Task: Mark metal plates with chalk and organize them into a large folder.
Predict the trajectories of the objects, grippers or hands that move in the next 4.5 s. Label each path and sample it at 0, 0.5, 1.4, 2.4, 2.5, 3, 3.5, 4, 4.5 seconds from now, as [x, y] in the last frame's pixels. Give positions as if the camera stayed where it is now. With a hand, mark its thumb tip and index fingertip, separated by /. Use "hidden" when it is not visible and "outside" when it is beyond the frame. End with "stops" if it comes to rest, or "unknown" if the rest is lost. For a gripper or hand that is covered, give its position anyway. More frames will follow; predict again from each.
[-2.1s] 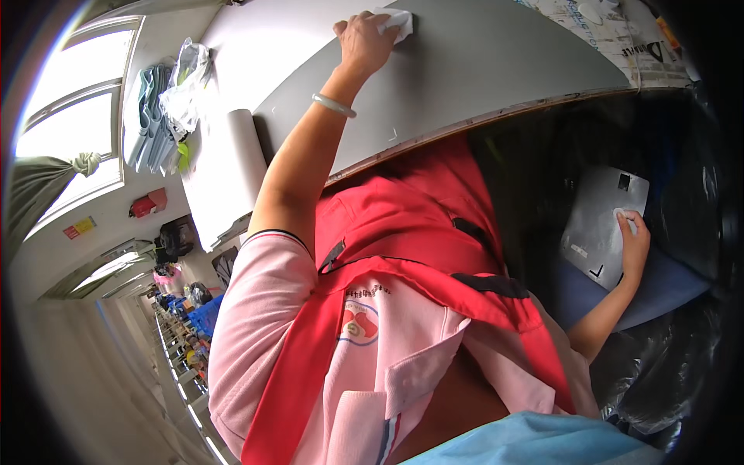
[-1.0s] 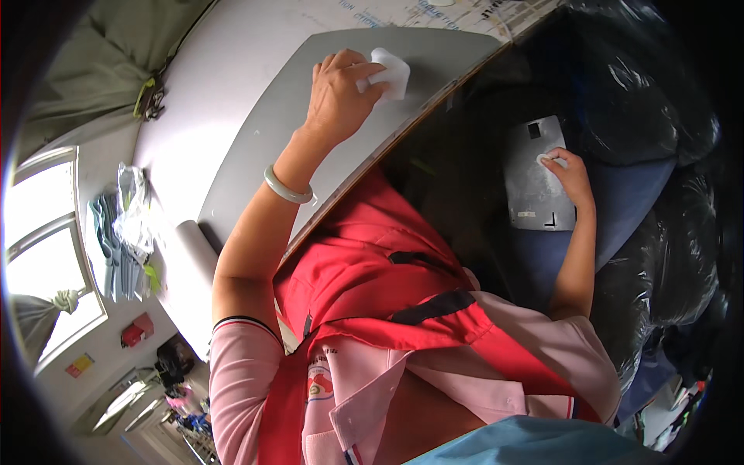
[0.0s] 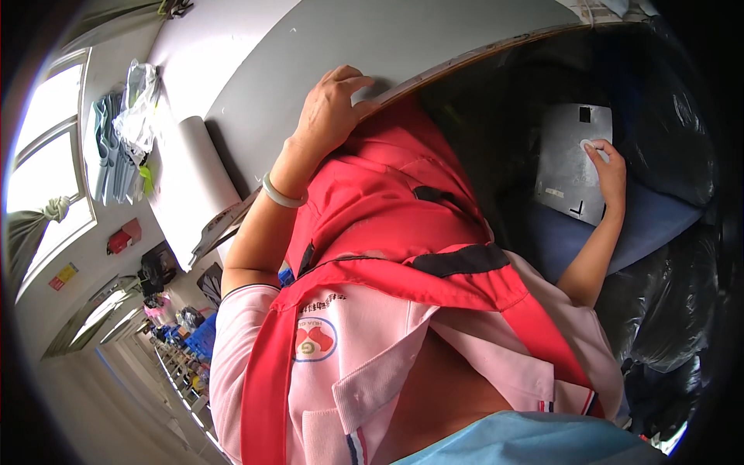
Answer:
dark gray slotted template plate: [573, 163] [569, 151] [566, 153] [458, 83] [406, 86] [371, 90] [373, 102] [375, 105] [363, 102]
white tailor's chalk: [586, 144] [581, 137] [569, 136] outside outside hidden hidden hidden hidden
gray sheet with white backing: [349, 46] [349, 73] [217, 160] [219, 206] stops
left hand: [374, 98]/[373, 77] [415, 97]/[418, 80] [181, 231]/[183, 234] [298, 170]/[309, 138] [271, 163]/[265, 137] [285, 157]/[271, 145] [327, 175]/[322, 164] [327, 175]/[322, 167] [326, 176]/[320, 171]
right hand: [586, 146]/[589, 150] [581, 138]/[586, 140] [569, 137]/[579, 141] unknown

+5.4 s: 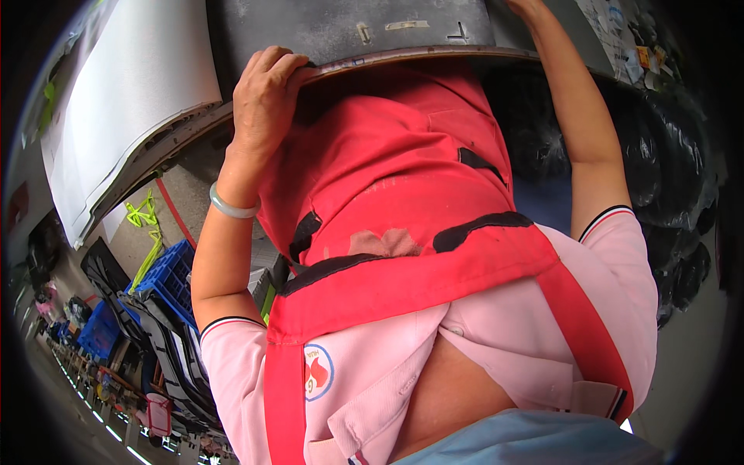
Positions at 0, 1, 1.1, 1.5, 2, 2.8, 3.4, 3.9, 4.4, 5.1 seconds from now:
dark gray slotted template plate: [358, 20] [371, 5] stops
white tailor's chalk: hidden [466, 27] [463, 30] [472, 26] outside outside outside outside outside [283, 66]
left hand: [306, 70]/[303, 58] [359, 6]/outside [360, 6]/outside [361, 6]/outside [362, 12]/outside [365, 15]/outside [375, 12]/outside [380, 13]/outside [386, 13]/outside [358, 15]/outside
right hand: outside [468, 30]/[465, 25] [468, 33]/[464, 27] [470, 30]/[470, 27] outside outside outside outside outside [271, 38]/[270, 10]

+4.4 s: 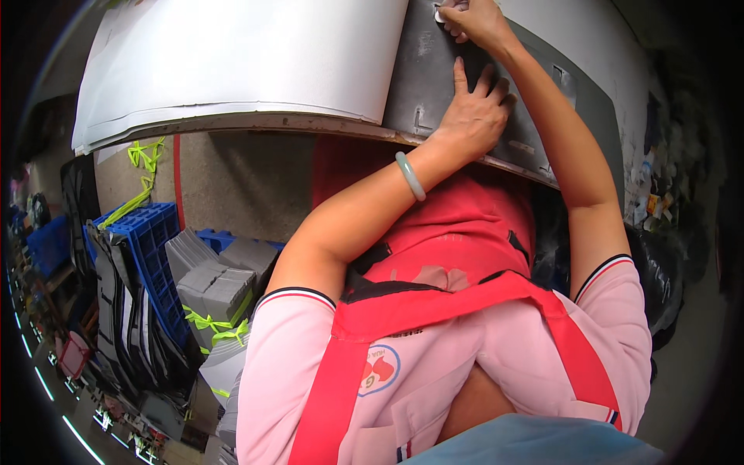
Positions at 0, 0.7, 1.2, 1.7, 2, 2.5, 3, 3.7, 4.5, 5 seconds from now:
dark gray slotted template plate: [482, 81] [482, 81] [482, 81] [482, 81] [501, 95] [517, 100] [502, 101] [502, 104] [501, 107] [507, 113]
white tailor's chalk: [439, 14] [416, 117] [412, 110] [569, 94] hidden hidden hidden hidden hidden hidden
left hand: [499, 115]/[511, 94] [479, 104]/[486, 78] [480, 104]/[485, 84] [488, 107]/[500, 85] [490, 103]/[500, 82] [484, 148]/[489, 134] [470, 138]/[470, 128] [467, 139]/[455, 134] [462, 137]/[450, 132] [456, 140]/[448, 136]
right hand: [442, 11]/[445, 13] [424, 88]/[437, 64] [442, 83]/[456, 57] [570, 92]/[570, 89] [592, 95]/[589, 88] [636, 85]/[623, 69] [626, 90]/[609, 72] unknown

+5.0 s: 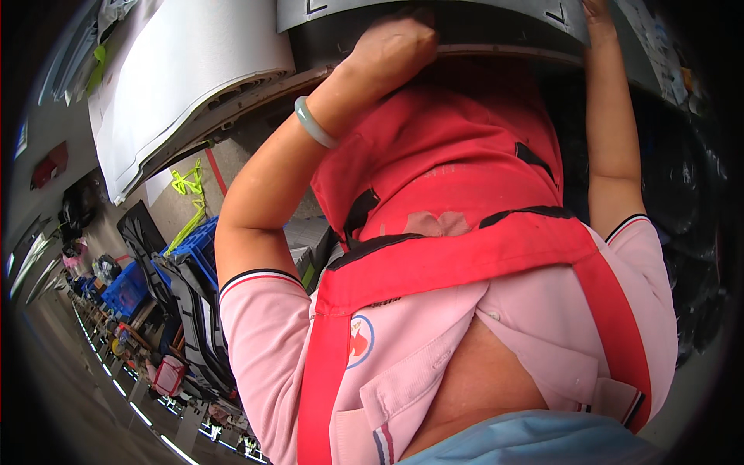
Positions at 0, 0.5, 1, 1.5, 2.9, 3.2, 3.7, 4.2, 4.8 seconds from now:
dark gray slotted template plate: [453, 2] outside hidden hidden [433, 15] [432, 19] [428, 22] [427, 15] [464, 8]
gray sheet with white backing: [465, 26] [465, 26] outside outside [196, 61] stops
left hand: [419, 51]/[411, 51] [404, 42]/[422, 20] [593, 33]/[598, 28] [97, 42]/[101, 42] [378, 54]/[374, 38] [380, 54]/[371, 43] [379, 53]/[367, 44] [377, 54]/[368, 45] [442, 14]/[435, 6]

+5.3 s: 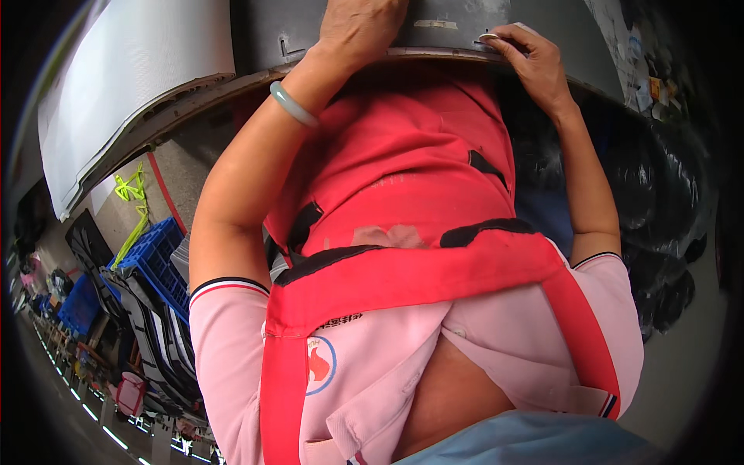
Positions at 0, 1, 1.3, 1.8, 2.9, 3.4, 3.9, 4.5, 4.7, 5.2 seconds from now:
white tailor's chalk: [487, 37] outside outside outside hidden outside [310, 35] [308, 35] [309, 39] outside
left hand: [405, 2]/outside [405, 5]/outside [407, 13]/outside [411, 13]/outside [424, 15]/outside [427, 13]/outside [422, 2]/outside [427, 1]/outside outside [426, 3]/outside
right hand: [495, 39]/[490, 32] outside outside outside outside outside [301, 22]/[310, 21] [311, 27]/[311, 15] [311, 37]/[311, 27] outside

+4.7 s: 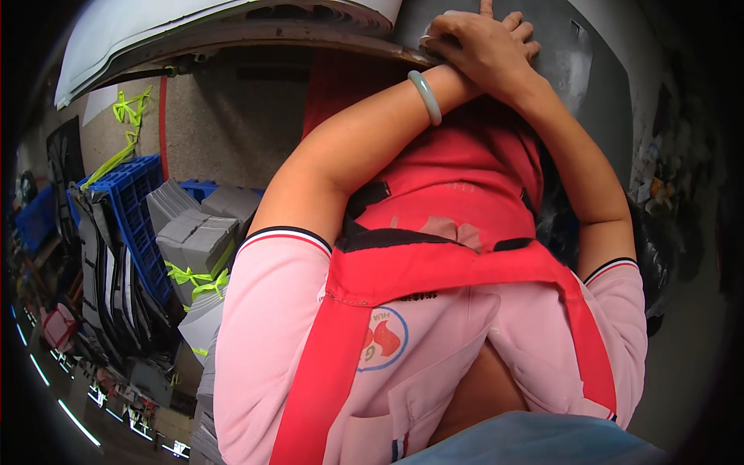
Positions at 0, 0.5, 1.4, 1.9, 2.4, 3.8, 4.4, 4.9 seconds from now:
dark gray slotted template plate: [529, 23] [529, 23] [622, 121] [548, 68] [534, 67] [668, 130] [677, 158] [629, 61]
white tailor's chalk: [427, 41] [588, 54] hidden hidden hidden [701, 162] [700, 181] [683, 144]
gray sheet with white backing: [610, 99] [610, 99] [610, 99] [610, 99] [610, 99] [475, 7] outside outside
left hand: [529, 59]/[534, 41] [526, 62]/[529, 46] [495, 87]/[503, 72] [486, 82]/[481, 69] [477, 81]/[485, 72] [633, 106]/[634, 89] unknown
right hand: [431, 41]/[432, 32] [588, 53]/[585, 52] [650, 70]/[633, 51] [638, 69]/[623, 50] [628, 62]/[609, 45] [698, 162]/[694, 136] [688, 177]/[690, 157] [673, 144]/[666, 124]

